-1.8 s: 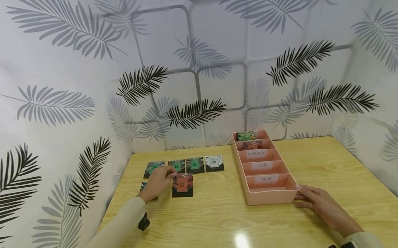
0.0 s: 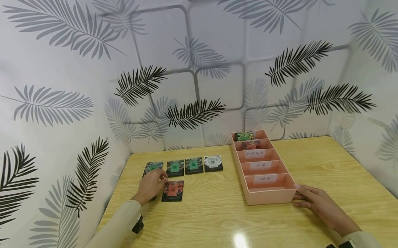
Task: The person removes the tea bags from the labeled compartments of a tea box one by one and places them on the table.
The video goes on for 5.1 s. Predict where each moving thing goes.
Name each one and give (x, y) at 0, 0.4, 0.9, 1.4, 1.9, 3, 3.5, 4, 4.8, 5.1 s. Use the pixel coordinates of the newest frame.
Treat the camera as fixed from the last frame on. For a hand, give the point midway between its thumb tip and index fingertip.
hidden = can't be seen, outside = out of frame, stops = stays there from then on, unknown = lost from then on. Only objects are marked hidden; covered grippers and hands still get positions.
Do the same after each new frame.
left hand: (171, 174) (172, 172) (176, 166) (188, 161) (201, 156) (233, 148) (242, 144) (241, 147) (243, 141) (247, 141)

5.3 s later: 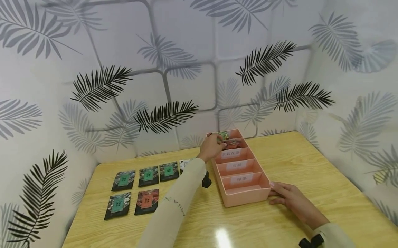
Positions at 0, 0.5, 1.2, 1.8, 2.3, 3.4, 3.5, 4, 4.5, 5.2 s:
red and black tea bag: (231, 145) (233, 145) (221, 141) (217, 142) (213, 147) (199, 160) (197, 161) (186, 171) (178, 183) (172, 191)
left hand: (224, 141) (226, 144) (214, 136) (210, 134) (205, 138) (192, 149) (190, 150) (179, 159) (172, 169) (168, 177)

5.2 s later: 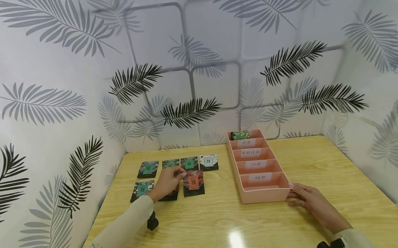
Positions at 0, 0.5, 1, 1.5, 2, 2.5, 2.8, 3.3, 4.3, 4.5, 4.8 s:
left hand: (188, 170) (187, 172) (187, 173) (187, 170) (193, 164) (203, 155) (211, 150) (225, 140) (236, 133) stops

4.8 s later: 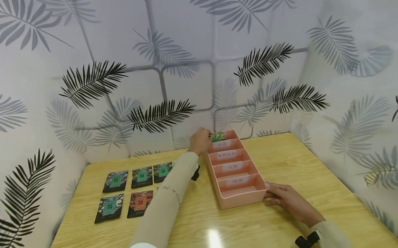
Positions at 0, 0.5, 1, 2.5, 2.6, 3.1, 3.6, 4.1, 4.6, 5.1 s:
green and black tea bag: (218, 137) (217, 137) (218, 137) (208, 140) (206, 143) (199, 151) (196, 160) (194, 169) (193, 177) (193, 184)
left hand: (212, 135) (211, 137) (213, 138) (200, 131) (199, 133) (191, 142) (188, 150) (186, 157) (185, 164) (186, 171)

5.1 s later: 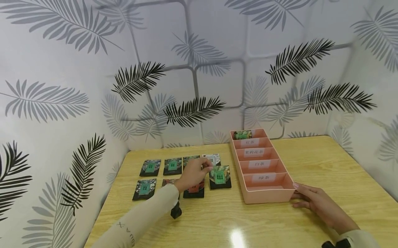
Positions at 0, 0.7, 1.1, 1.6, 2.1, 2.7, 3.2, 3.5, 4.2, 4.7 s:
green and black tea bag: (220, 177) (218, 184) (217, 186) stops
left hand: (213, 164) (211, 170) (211, 172) (211, 173) (211, 169) (215, 159) (226, 147) (230, 141) (235, 133) (237, 137)

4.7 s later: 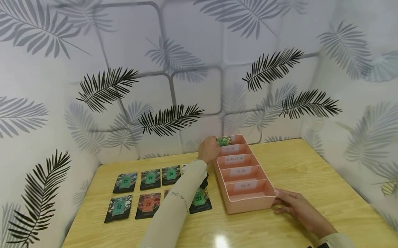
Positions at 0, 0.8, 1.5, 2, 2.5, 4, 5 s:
green and black tea bag: (224, 141) (225, 142) (226, 142) (226, 142) (223, 140) (206, 155) (184, 184)
left hand: (217, 143) (217, 140) (219, 141) (221, 138) (216, 135) (198, 144) (178, 167)

